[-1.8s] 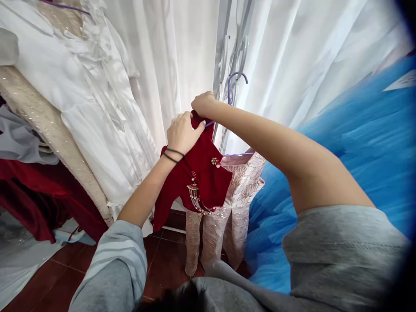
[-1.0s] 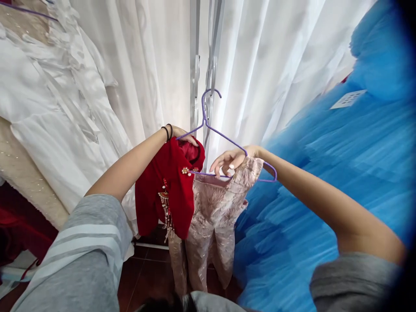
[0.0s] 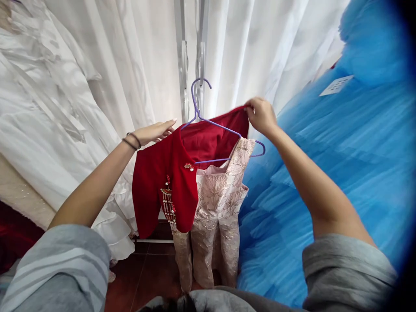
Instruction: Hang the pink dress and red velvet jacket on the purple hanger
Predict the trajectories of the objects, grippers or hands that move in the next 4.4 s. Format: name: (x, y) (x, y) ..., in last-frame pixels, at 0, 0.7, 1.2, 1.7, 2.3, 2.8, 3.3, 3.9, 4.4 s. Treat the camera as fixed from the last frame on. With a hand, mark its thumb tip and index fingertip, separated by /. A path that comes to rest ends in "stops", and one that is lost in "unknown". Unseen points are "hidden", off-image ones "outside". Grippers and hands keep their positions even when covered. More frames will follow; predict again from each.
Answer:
red velvet jacket: (179, 169) (180, 175) (189, 161) (200, 153) (200, 152) (195, 172) (201, 174) (193, 173) (197, 179)
pink brocade dress: (213, 217) (213, 217) (212, 217) (215, 216) (211, 218) (205, 239) (204, 264) stops
purple hanger: (198, 128) (198, 128) (199, 125) (198, 124) (197, 123) (197, 117) stops
left hand: (181, 129)/(176, 142) (172, 140)/(166, 146) (235, 158)/(231, 155) (241, 146)/(236, 151) (236, 147)/(235, 152) (215, 134)/(218, 139) (220, 142)/(217, 144) (217, 140)/(217, 141) (223, 150)/(210, 155)

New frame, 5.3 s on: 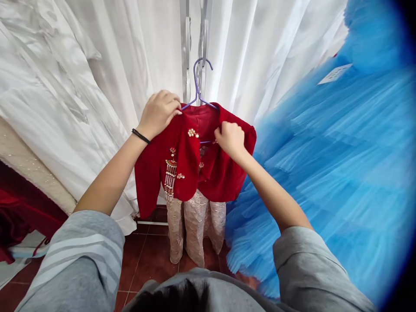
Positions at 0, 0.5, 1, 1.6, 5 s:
red velvet jacket: (192, 156) (197, 158) (200, 157) (199, 160) (228, 232)
pink brocade dress: (195, 221) (195, 221) (195, 221) (195, 221) (193, 190)
left hand: (180, 112)/(182, 112) (190, 157)/(199, 150) (198, 139)/(198, 138) (185, 148)/(181, 145) (169, 200)/(170, 199)
right hand: (214, 124)/(217, 128) (198, 168)/(208, 156) (184, 170)/(185, 159) (214, 196)/(216, 199) (218, 222)/(219, 220)

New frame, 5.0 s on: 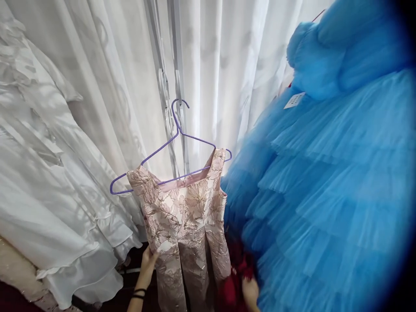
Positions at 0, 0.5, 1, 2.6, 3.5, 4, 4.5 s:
red velvet jacket: (235, 277) hidden hidden outside stops
pink brocade dress: (187, 227) (188, 229) (189, 237) hidden hidden hidden outside
left hand: (160, 244)/(162, 241) (170, 245)/(170, 244) (126, 213)/(121, 202) unknown

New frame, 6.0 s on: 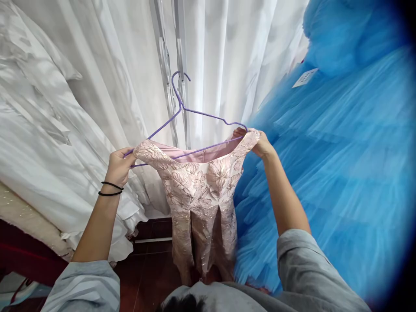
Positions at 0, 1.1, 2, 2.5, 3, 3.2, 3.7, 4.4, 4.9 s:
red velvet jacket: (182, 296) (182, 296) hidden hidden (198, 262) (199, 245) (206, 239) (200, 215) (158, 263)
pink brocade dress: (203, 204) (181, 206) (187, 196) stops
left hand: (144, 152)/(138, 153) (132, 138)/(131, 139) (116, 176)/(127, 174) unknown
right hand: (242, 132)/(239, 131) (220, 136)/(226, 140) (247, 176)/(249, 168) unknown

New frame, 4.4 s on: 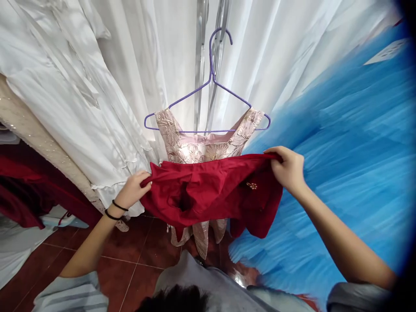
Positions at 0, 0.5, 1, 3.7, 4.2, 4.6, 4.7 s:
red velvet jacket: (211, 192) (153, 225) (56, 188) (179, 139) (188, 136) stops
left hand: (154, 184)/(153, 185) (123, 207)/(118, 207) outside (189, 104)/(182, 106) (189, 104)/(184, 107) stops
right hand: (268, 163)/(254, 157) (200, 210)/(199, 206) (114, 99)/(106, 97) (198, 150)/(188, 149) (235, 100)/(238, 105) unknown

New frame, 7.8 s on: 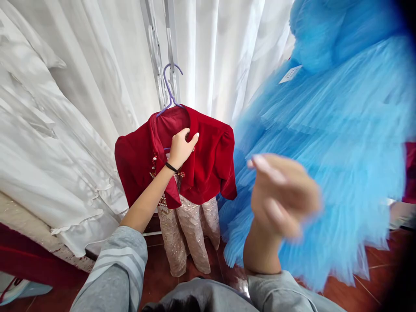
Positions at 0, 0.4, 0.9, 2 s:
red velvet jacket: (182, 158) (192, 152) (186, 160) (180, 163)
left hand: (198, 134)/(193, 138) (192, 93)/(189, 105) (191, 116)/(185, 124) unknown
right hand: (241, 190)/(234, 166) (246, 127)/(243, 131) (233, 148)/(235, 153) (198, 113)/(198, 115)

